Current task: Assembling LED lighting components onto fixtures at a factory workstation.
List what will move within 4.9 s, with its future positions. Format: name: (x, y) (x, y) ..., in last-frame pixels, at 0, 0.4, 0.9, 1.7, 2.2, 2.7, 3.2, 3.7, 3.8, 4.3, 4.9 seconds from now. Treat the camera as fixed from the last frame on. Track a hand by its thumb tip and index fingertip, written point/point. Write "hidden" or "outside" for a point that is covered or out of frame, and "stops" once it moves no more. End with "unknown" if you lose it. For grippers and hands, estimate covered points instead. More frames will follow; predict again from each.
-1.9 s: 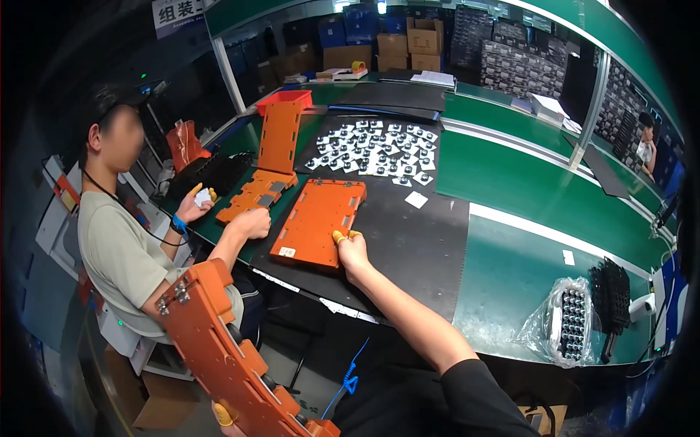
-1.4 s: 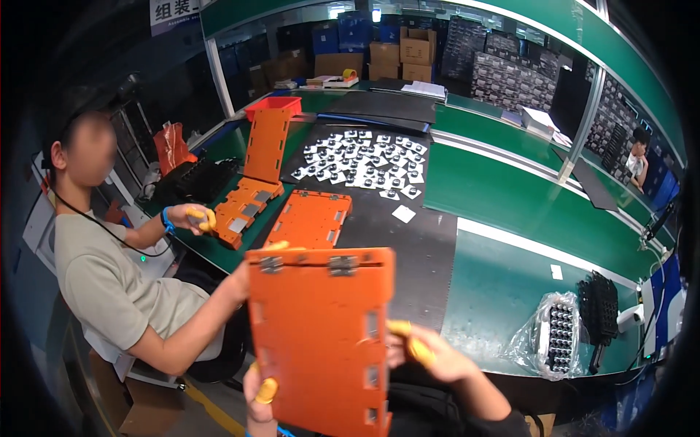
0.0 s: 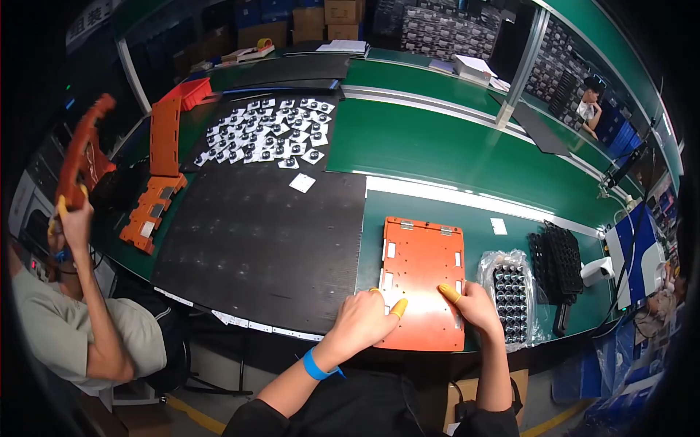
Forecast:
orange hinged fixture: (421, 284) (420, 283) (419, 282) (429, 254) (423, 230) stops
left hand: (402, 304)/(378, 310) (397, 309)/(371, 312) (362, 345)/(367, 325) (357, 344)/(356, 324) (377, 319)/(368, 310) (385, 309)/(371, 314) (385, 311)/(373, 315) (386, 311)/(372, 316) (387, 310)/(373, 317) (386, 310)/(372, 316) (385, 316)/(372, 319)
right hand: (440, 288)/(451, 303) (457, 288)/(474, 286) (427, 344)/(416, 315) (460, 184)/(464, 169) (399, 249)/(391, 234) (393, 266)/(385, 269) (388, 274)/(383, 277) (391, 276)/(387, 279) (390, 279)/(384, 280) (394, 286)/(395, 286) (413, 276)/(413, 268)

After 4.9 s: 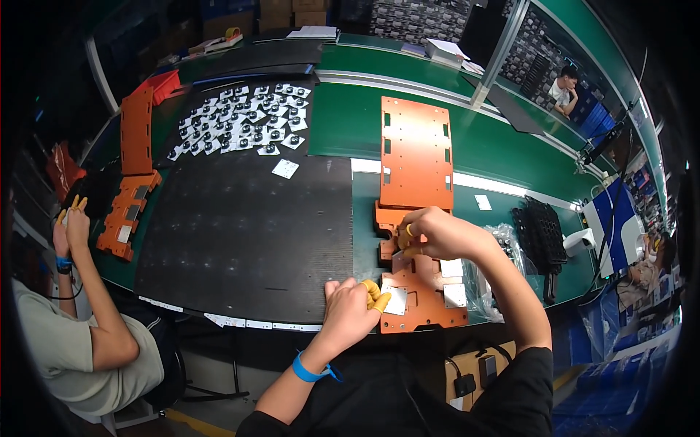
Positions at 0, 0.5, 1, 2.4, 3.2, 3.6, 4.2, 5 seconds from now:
white LED board with black lens: hidden (417, 230) (381, 236) (334, 150) (448, 146) stops
white LED board with black lens: (400, 260) (400, 256) (358, 258) (314, 148) (439, 142) stops
white LED board with black lens: (394, 300) (371, 274) (299, 270) (261, 253) (236, 252) (251, 203) (349, 123) (349, 123)
left hand: (386, 297)/(373, 302) (354, 287)/(346, 279) (293, 288)/(292, 277) (276, 282)/(275, 273) (264, 268)/(261, 261) (272, 273)/(254, 246) (275, 274)/(268, 254) (278, 276)/(272, 256)
right hand: (411, 255)/(410, 247) (422, 256)/(417, 248) (393, 273)/(379, 259) (349, 151)/(347, 151) (275, 261)/(275, 247) (301, 217)/(301, 210) (338, 257)/(344, 247) (458, 262)/(468, 276)

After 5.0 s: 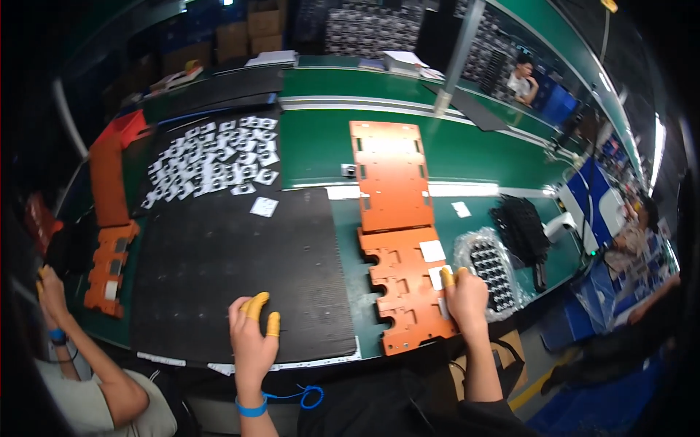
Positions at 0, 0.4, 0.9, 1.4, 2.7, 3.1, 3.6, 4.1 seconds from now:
white LED board with black lens: (445, 307) (448, 305) (448, 306) (412, 301) (281, 192) (273, 188) (269, 184) (270, 178)
white LED board with black lens: (437, 277) (437, 277) (442, 276) (387, 272) (270, 302) stops
right hand: (447, 272)/(459, 283) (450, 270)/(461, 281) (457, 268)/(465, 279) (396, 269)/(408, 265) (301, 194)/(298, 190) (284, 190)/(284, 189) (281, 185)/(281, 186) (278, 181)/(281, 181)

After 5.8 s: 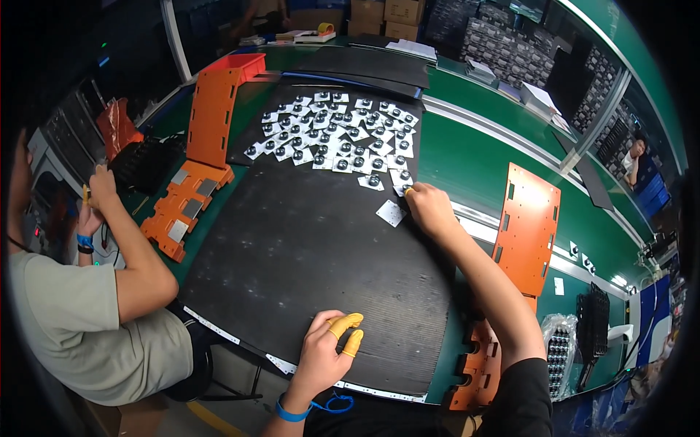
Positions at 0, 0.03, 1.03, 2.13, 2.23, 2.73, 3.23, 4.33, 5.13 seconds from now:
white LED board with black lens: hidden hidden (523, 319) (387, 144) (377, 136) (360, 140) hidden hidden hidden
left hand: (357, 335)/(358, 319) (357, 335)/(358, 319) (356, 332)/(356, 318) (365, 337)/(365, 323) (363, 339)/(363, 325) (363, 337)/(362, 328) (360, 338)/(362, 325) (370, 359)/(370, 347) (383, 236)/(369, 219)
right hand: (413, 201)/(413, 202) (413, 199)/(413, 200) (531, 322)/(537, 319) (395, 151)/(398, 153) (384, 144)/(386, 147) (373, 146)/(369, 148) (445, 210)/(440, 203) (536, 380)/(547, 370) (538, 374)/(548, 369)

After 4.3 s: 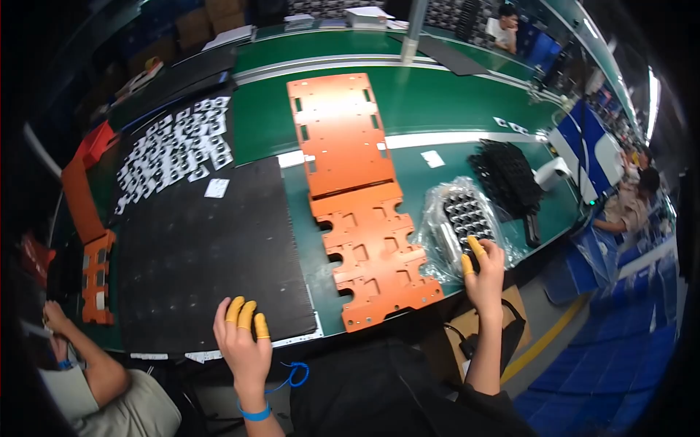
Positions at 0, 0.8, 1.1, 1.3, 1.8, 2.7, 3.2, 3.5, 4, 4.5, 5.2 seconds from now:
white square LED board: (217, 188) (217, 188) (223, 186) (224, 185) (325, 299) (345, 332) (347, 332) (355, 332) (355, 329) (345, 332) (368, 323)
small black round lens: hidden hidden hidden (483, 257) (399, 315) (357, 343) (358, 340) (358, 338) (358, 337) (350, 339) (369, 332)
left hand: (259, 318)/(251, 307) (218, 210)/(205, 203) (231, 195)/(212, 196) (229, 194)/(210, 193) (311, 306)/(302, 292) (339, 348)/(329, 334) (340, 347)/(331, 334) (342, 345)/(337, 333) (352, 354)/(342, 333) (353, 351)/(331, 322) (369, 345)/(354, 330)
right hand: (468, 260)/(473, 244) (469, 253)/(478, 243) (468, 255)/(478, 245) (473, 255)/(484, 246) (395, 327)/(404, 305) (350, 358)/(364, 337) (351, 357)/(368, 336) (353, 351)/(365, 331) (359, 348)/(363, 327) (360, 350)/(359, 330) (367, 343)/(375, 328)

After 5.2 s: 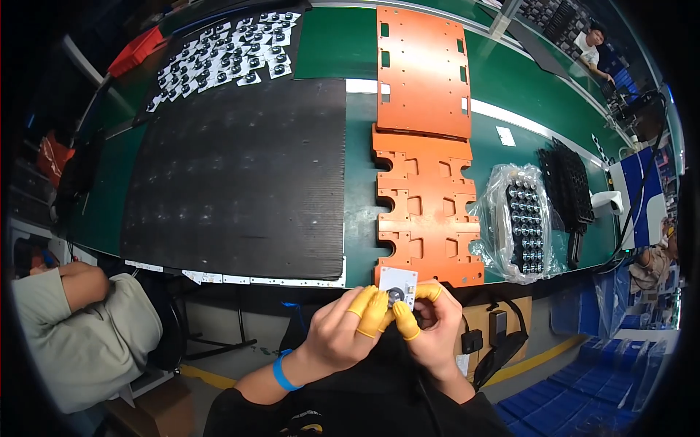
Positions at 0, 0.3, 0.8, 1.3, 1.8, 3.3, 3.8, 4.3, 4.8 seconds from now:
white square LED board: (398, 286) (400, 264) (392, 246) (392, 251) stops
large black plastic sheet: (238, 179) (238, 179) (238, 179) (238, 179) (238, 179) (236, 166) (203, 151) (176, 86) (184, 66)
left hand: (389, 311)/(381, 290) (387, 275)/(380, 258) (371, 263)/(369, 262) (366, 263)/(360, 252) (323, 284)/(305, 253) (350, 344)/(361, 337) (324, 325)/(321, 319) (321, 318)/(321, 311) (318, 317)/(315, 311)
right hand: (389, 309)/(402, 293) (384, 309)/(400, 278) (379, 293)/(396, 258) (419, 271)/(432, 251) (520, 258)/(529, 251) (332, 228)/(315, 204) (329, 162)/(308, 145) (349, 68)/(319, 64) (364, 39)/(326, 33)

